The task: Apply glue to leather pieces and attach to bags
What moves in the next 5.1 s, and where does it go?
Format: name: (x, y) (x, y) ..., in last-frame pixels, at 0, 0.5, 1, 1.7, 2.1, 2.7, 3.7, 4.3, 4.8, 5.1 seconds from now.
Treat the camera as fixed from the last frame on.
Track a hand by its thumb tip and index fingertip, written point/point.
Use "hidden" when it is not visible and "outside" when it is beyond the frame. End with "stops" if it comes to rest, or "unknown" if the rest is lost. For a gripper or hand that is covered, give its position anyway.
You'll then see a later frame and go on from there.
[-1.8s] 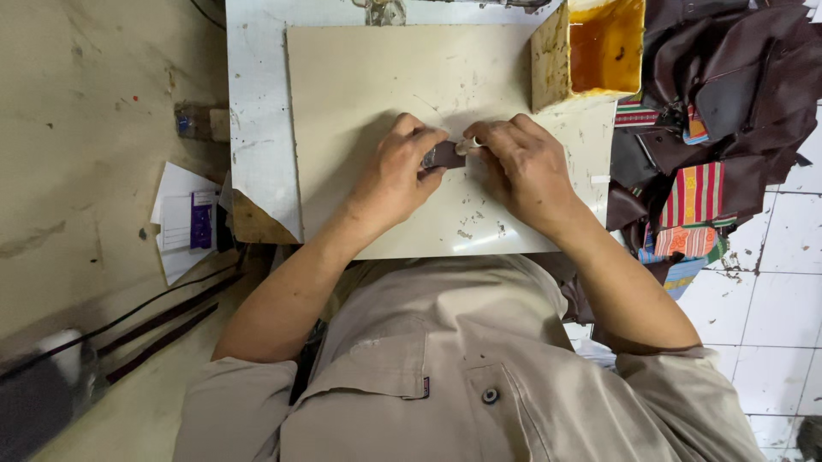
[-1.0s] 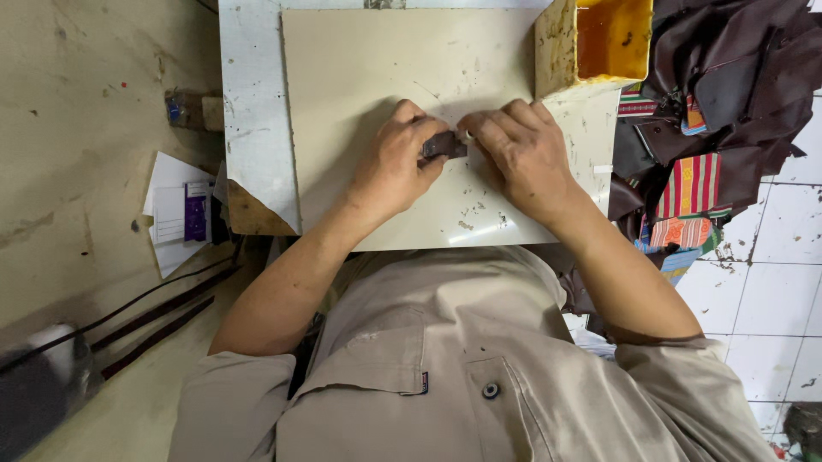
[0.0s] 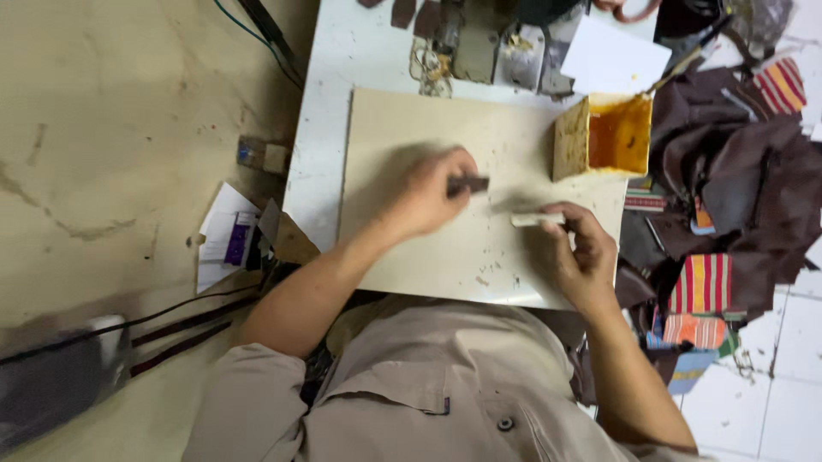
white glue applicator stick: (537, 219) (540, 225) (537, 224) (540, 224) (537, 226) (625, 131) (563, 210) (500, 193) (502, 201) (498, 201)
small brown leather tab: (469, 185) outside hidden hidden outside hidden hidden hidden hidden hidden
small brown leather tab: hidden hidden hidden hidden (451, 97) (474, 206) stops
left hand: (467, 195)/(471, 176) outside outside outside (453, 92)/(457, 82) (475, 219)/(478, 196) (475, 215)/(481, 185) stops
right hand: (551, 221)/(547, 209) (552, 228)/(553, 217) (549, 228)/(549, 217) (551, 229)/(552, 218) (549, 230)/(550, 218) (634, 131)/(624, 125) (572, 213)/(570, 199) (506, 196)/(499, 189) (506, 207)/(500, 195) (498, 205)/(494, 194)

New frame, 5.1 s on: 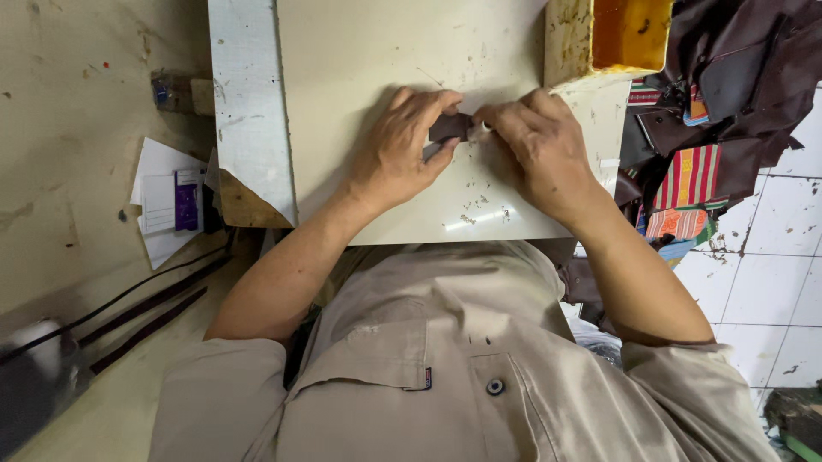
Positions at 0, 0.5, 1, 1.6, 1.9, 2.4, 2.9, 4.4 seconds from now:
white glue applicator stick: (483, 126) (494, 141) (638, 7) (658, 35) (591, 120) (479, 121) (475, 125) (532, 133)
small brown leather tab: (451, 127) (462, 126) (445, 113) (436, 125) (442, 132) (445, 131) (446, 132) (331, 11)
left hand: (456, 145)/(459, 104) (456, 137)/(450, 109) (454, 118)/(458, 82) (441, 145)/(451, 94) (438, 150)/(441, 114) (445, 153)/(447, 123) (447, 152)/(447, 125) (348, 29)/outside
right hand: (483, 130)/(477, 117) (497, 140)/(488, 136) (648, 14)/outside (669, 18)/(674, 33) (601, 119)/(606, 100) (488, 121)/(482, 112) (481, 124)/(475, 122) (549, 133)/(548, 121)

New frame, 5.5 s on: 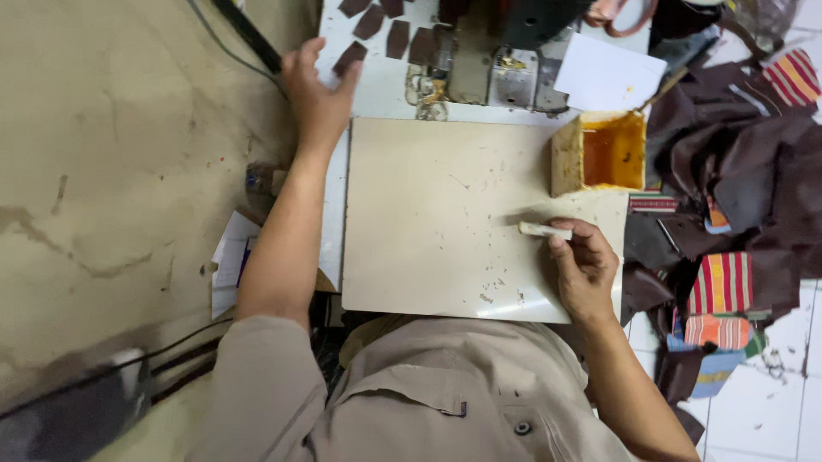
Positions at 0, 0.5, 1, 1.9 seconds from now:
white glue applicator stick: (546, 231) (661, 230) (620, 91) hidden
left hand: (355, 66)/(325, 43) (397, 171)/(408, 182) (434, 196)/(415, 219) (440, 197)/(442, 189)
right hand: (556, 237)/(558, 226) (661, 246)/(682, 243) (634, 111)/(642, 107) (782, 202)/(760, 217)

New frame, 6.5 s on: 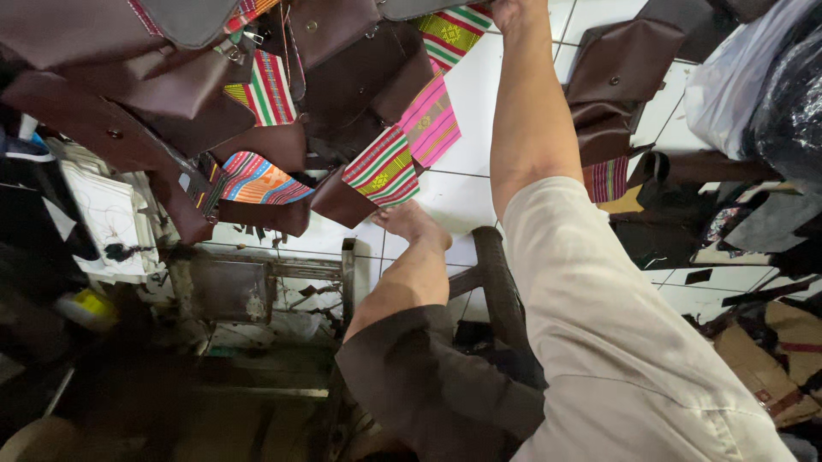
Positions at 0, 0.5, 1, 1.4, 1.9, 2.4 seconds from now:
brown leather bag with gray flap: hidden hidden (433, 209) outside outside (273, 299)

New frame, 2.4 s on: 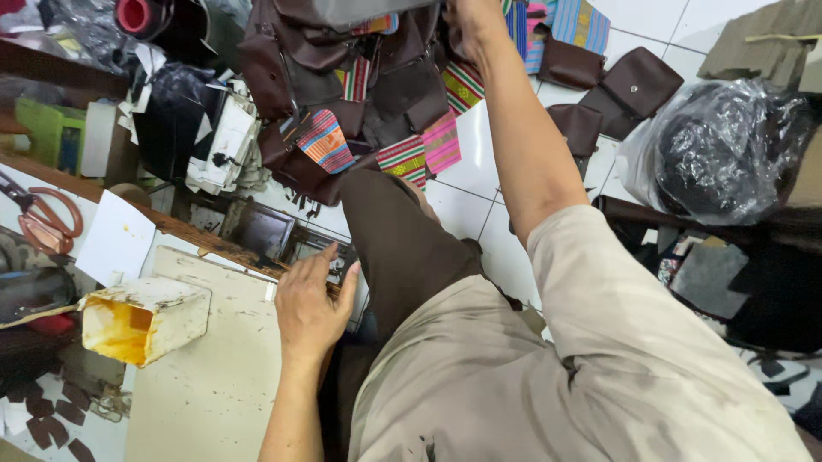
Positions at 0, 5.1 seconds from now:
left hand: (356, 266)/(334, 244) outside

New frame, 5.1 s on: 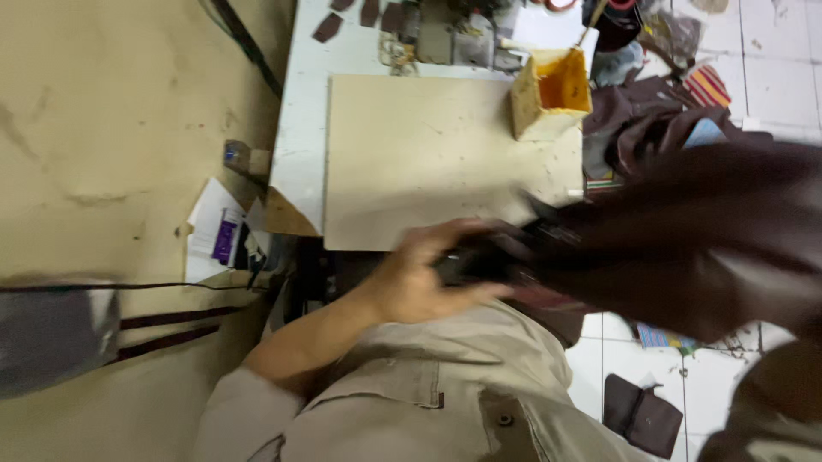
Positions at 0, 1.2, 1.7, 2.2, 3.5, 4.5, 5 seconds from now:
small brown leather tab: (392, 17) (392, 17) (392, 17) (386, 19) (559, 52) (572, 56) (575, 54)
brown leather bag with dark flap: (681, 237) (330, 131) (333, 143) stops
red striped panel with zipper: (533, 285) (333, 220) (367, 232) (309, 187) (492, 198) (501, 210) (501, 210)
left hand: (503, 293)/(500, 218) (424, 193)/(422, 151) (387, 165)/(386, 151) (276, 95)/(267, 80) (544, 130)/(530, 131) (562, 125)/(550, 111) (559, 121)/(546, 116)

